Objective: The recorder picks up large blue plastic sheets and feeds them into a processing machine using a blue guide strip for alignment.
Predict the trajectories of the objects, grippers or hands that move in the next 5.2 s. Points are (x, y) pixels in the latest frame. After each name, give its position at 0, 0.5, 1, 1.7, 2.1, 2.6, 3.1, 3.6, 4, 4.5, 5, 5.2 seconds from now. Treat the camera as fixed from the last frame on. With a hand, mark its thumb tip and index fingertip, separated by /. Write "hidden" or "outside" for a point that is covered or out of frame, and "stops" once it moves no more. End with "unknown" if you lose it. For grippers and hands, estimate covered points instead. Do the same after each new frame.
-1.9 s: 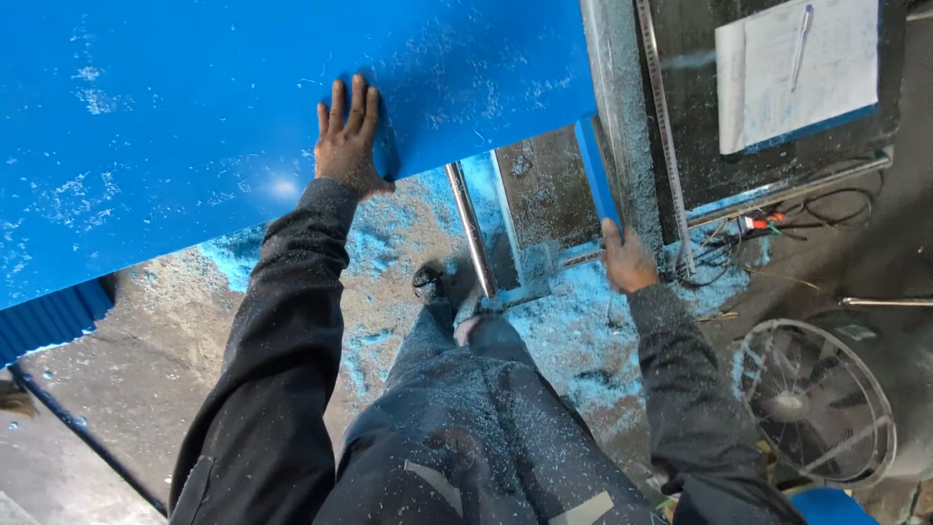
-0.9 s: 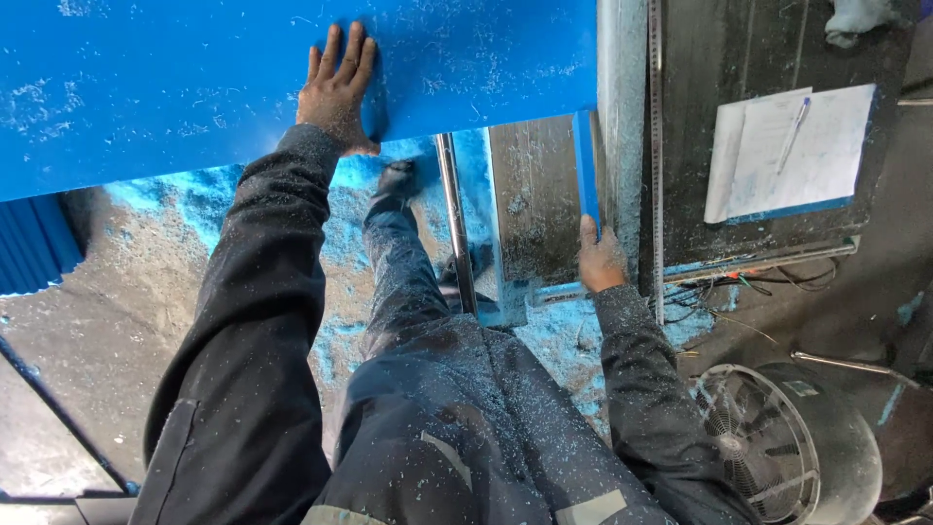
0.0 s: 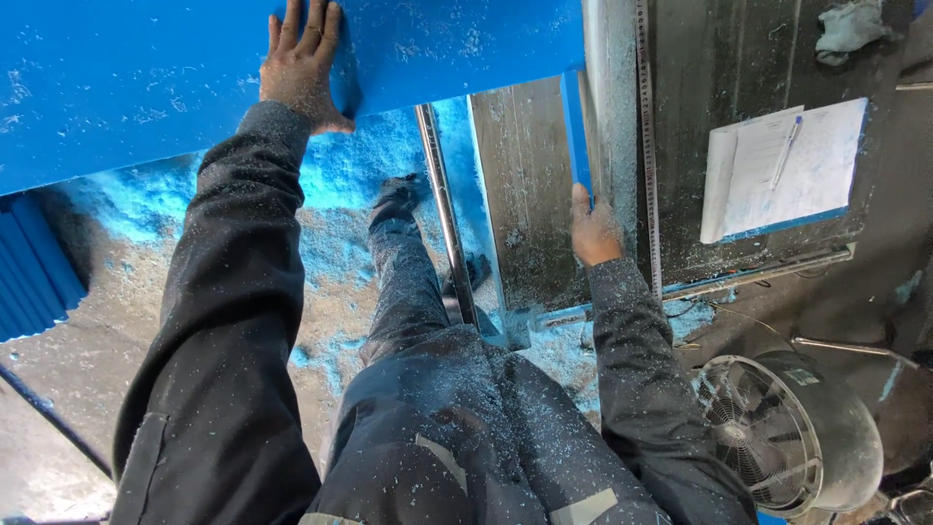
large blue plastic sheet: (255, 58) (245, 6) outside outside outside outside outside outside outside outside outside outside
blue plastic guide strip: (577, 139) (580, 100) (592, 24) (540, 240) (447, 231) (345, 107) (281, 65) stops
left hand: (351, 125)/(335, 5) (345, 81)/outside (344, 54)/outside (218, 50)/outside (167, 179)/(159, 180) (78, 149)/(101, 154) (10, 119)/(64, 134) outside outside outside outside outside/(21, 89)
right hand: (577, 188)/(583, 203) (581, 148)/(586, 170) (599, 68)/(602, 104) (542, 274)/(524, 293) (439, 280)/(441, 288) (326, 174)/(357, 154) (339, 79)/(348, 93) (318, 88)/(352, 105) (311, 76)/(349, 96) (334, 116)/(350, 131) (363, 123)/(372, 140) (471, 133)/(455, 152)

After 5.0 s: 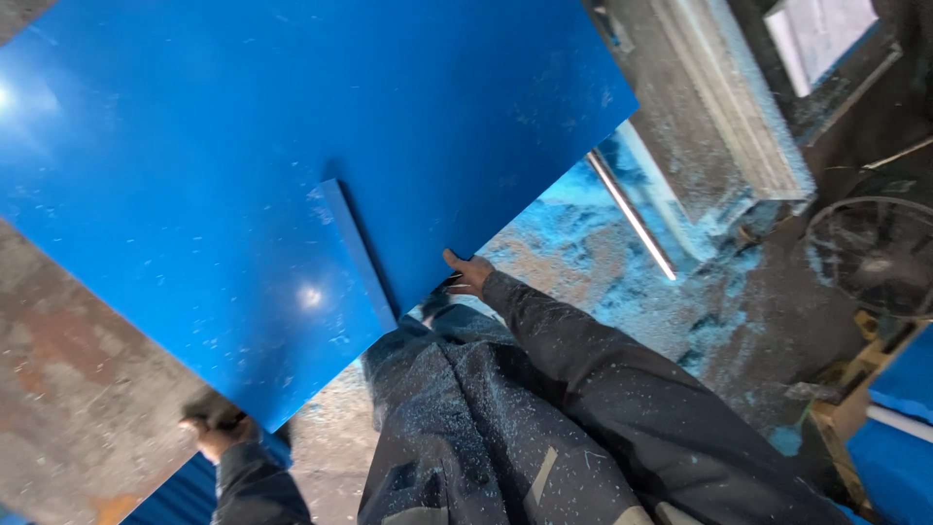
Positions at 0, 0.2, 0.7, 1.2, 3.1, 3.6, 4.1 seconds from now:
large blue plastic sheet: (299, 139) (335, 125) (330, 116) (355, 107) (120, 496) stops
blue plastic guide strip: (360, 252) (360, 252) (360, 252) (360, 252) (299, 254) hidden hidden
rusty metal sliding table: (80, 386) (119, 372) (109, 342) (105, 292) (122, 393) stops
left hand: (173, 421)/(198, 394) (190, 401)/(215, 376) (204, 395)/(228, 375) (207, 358)/(229, 349) (320, 275)/(287, 278) (274, 211)/(242, 224) (107, 327)/(117, 379)
right hand: (446, 249)/(449, 252) (521, 199)/(510, 216) (548, 167)/(538, 178) (552, 163)/(542, 175) unknown

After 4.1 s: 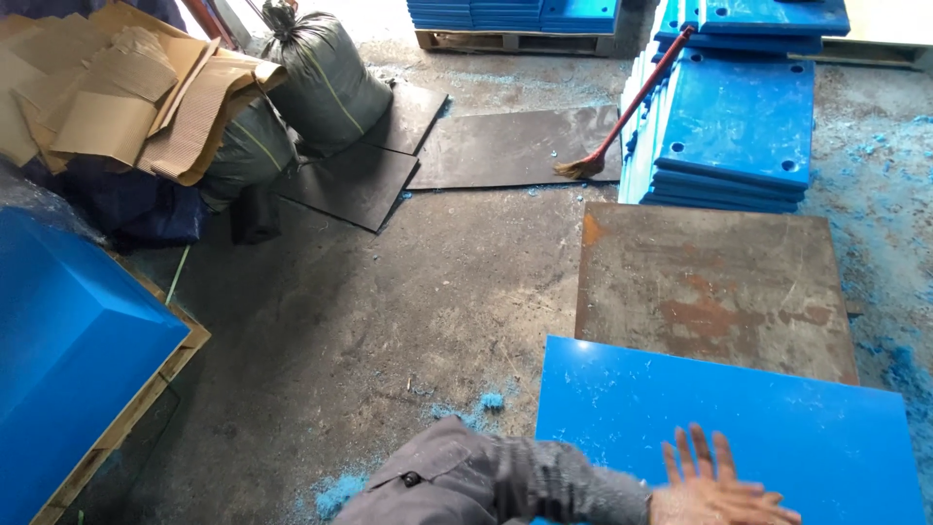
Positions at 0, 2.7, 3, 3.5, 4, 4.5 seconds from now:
large blue plastic sheet: (744, 452) outside outside outside outside outside
left hand: (756, 478)/(730, 443) (594, 411)/(594, 382) (634, 381)/(648, 347) (662, 376)/(665, 350) (654, 379)/(643, 347) (657, 386)/(652, 352)

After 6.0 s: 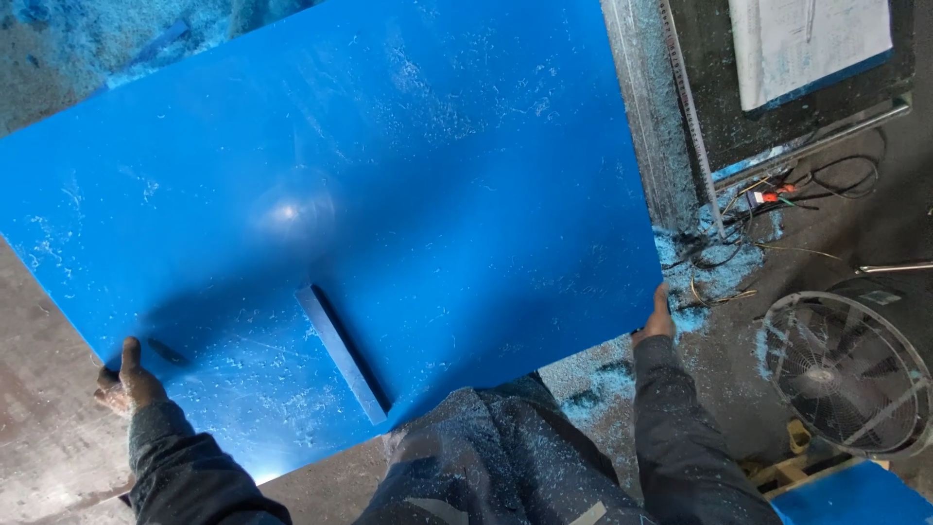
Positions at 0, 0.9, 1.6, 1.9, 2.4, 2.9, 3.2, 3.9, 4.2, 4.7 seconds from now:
large blue plastic sheet: (343, 219) (321, 193) (385, 246) (406, 243) (390, 233) (391, 225) (391, 225) (365, 224) (357, 220) (368, 218)
blue plastic guide strip: (343, 354) (379, 223) (513, 224) (513, 224) (513, 224) (513, 224) (513, 224) (472, 208) (467, 207) (693, 265)
rusty metal sliding table: (51, 386) (51, 386) (51, 386) (51, 386) (51, 386) (51, 386) (51, 386) (51, 386) (51, 386) (170, 401)
left hand: (130, 335)/(113, 354) (343, 332)/(297, 298) (446, 333)/(410, 284) (461, 352)/(432, 289) (468, 357)/(443, 298) (468, 356)/(444, 293) (468, 353)/(444, 291) (464, 343)/(435, 280) (462, 332)/(428, 272) (449, 321)/(417, 255)
right hand: (666, 283)/(661, 295) (391, 257)/(412, 225) (610, 257)/(612, 199) (649, 243)/(647, 183) (661, 258)/(656, 197) (661, 250)/(656, 191) (666, 249)/(657, 187) (452, 238)/(479, 196) (464, 226)/(487, 205) (678, 293)/(670, 272)

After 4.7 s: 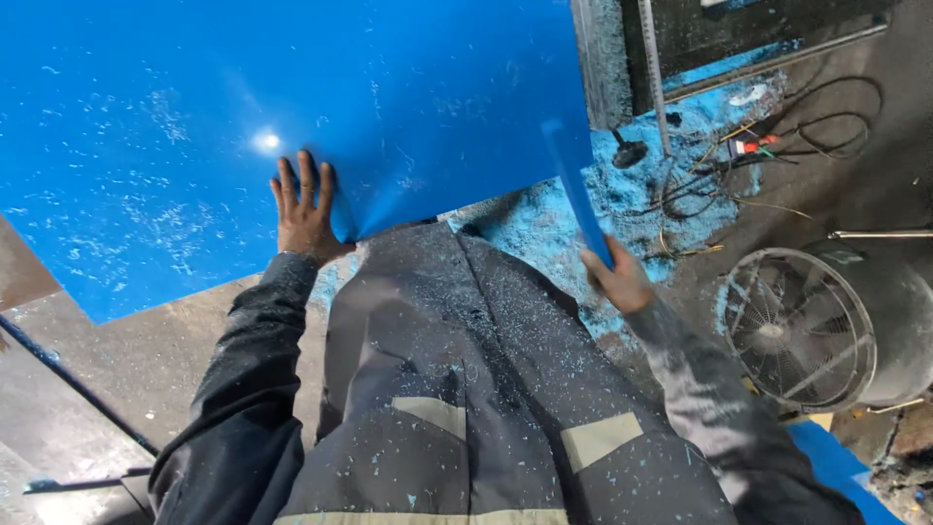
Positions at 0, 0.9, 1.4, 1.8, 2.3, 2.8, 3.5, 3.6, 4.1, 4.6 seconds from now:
large blue plastic sheet: (277, 109) (290, 111) (285, 111) (257, 114) (249, 117) (241, 95) (233, 79) (227, 78) (208, 85) (211, 79)
blue plastic guide strip: (577, 197) (605, 200) (600, 185) (593, 197) (589, 195) (581, 174) (571, 140) (566, 126) (554, 115) (549, 92)
rusty metal sliding table: (20, 273) (29, 289) (61, 301) (16, 292) (20, 302) hidden hidden hidden hidden hidden
left hand: (355, 247)/(326, 163) (346, 234)/(312, 143) (342, 229)/(304, 136) (341, 225)/(303, 135) (338, 227)/(297, 135) (327, 218)/(284, 119) (314, 191)/(259, 97) (311, 184)/(253, 91) (293, 167)/(238, 61) (284, 146)/(223, 42)
right hand: (581, 253)/(582, 236) (609, 243)/(603, 273) (605, 227)/(599, 256) (604, 235)/(599, 264) (599, 228)/(594, 259) (592, 212)/(588, 243) (584, 184)/(583, 215) (579, 179)/(581, 212) (572, 163)/(573, 196) (566, 143)/(567, 179)

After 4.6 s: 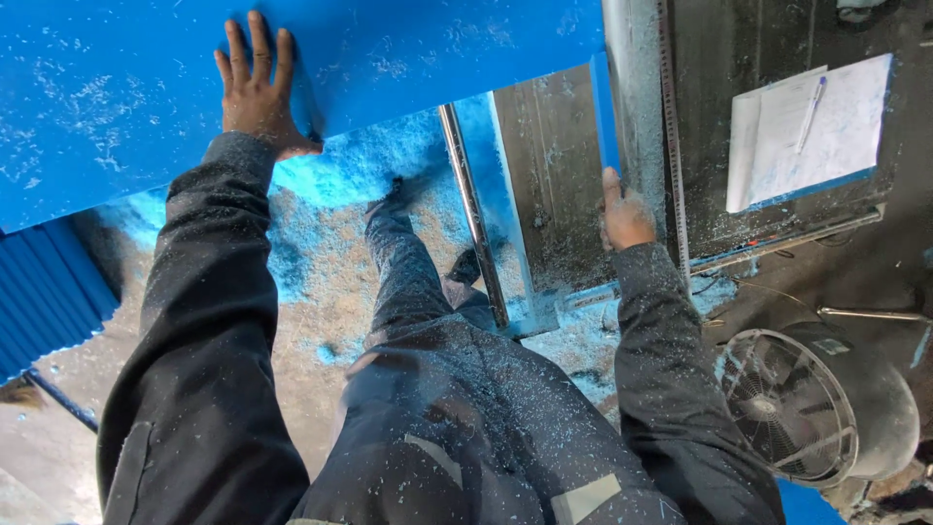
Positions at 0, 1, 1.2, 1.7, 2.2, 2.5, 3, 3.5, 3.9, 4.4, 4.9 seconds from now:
large blue plastic sheet: (270, 66) (211, 31) (215, 19) (241, 5) outside (199, 17) (200, 60) (252, 104) (301, 159) (374, 232) (426, 284)
blue plastic guide strip: (606, 117) (604, 53) (631, 22) outside (319, 4) stops
rusty metal sliding table: hidden hidden hidden outside outside outside outside outside outside (81, 289) (121, 353)
left hand: (323, 145)/(284, 35) (309, 109)/outside (306, 107)/outside (203, 87)/(167, 85) (110, 121)/(140, 114) (121, 150)/(150, 146) (121, 198)/(148, 195) (182, 262)/(201, 261) (235, 308)/(248, 301) (313, 378)/(318, 360) (361, 434)/(372, 424)
right hand: (608, 172)/(603, 209) (611, 108)/(604, 157) (631, 60)/(622, 114) (399, 91)/(420, 82) (408, 41)/(420, 46) (408, 72)/(426, 70) (402, 144)/(411, 144) (434, 217)/(435, 220) (473, 258)/(471, 259) (528, 315)/(524, 311) (570, 382)/(552, 378)

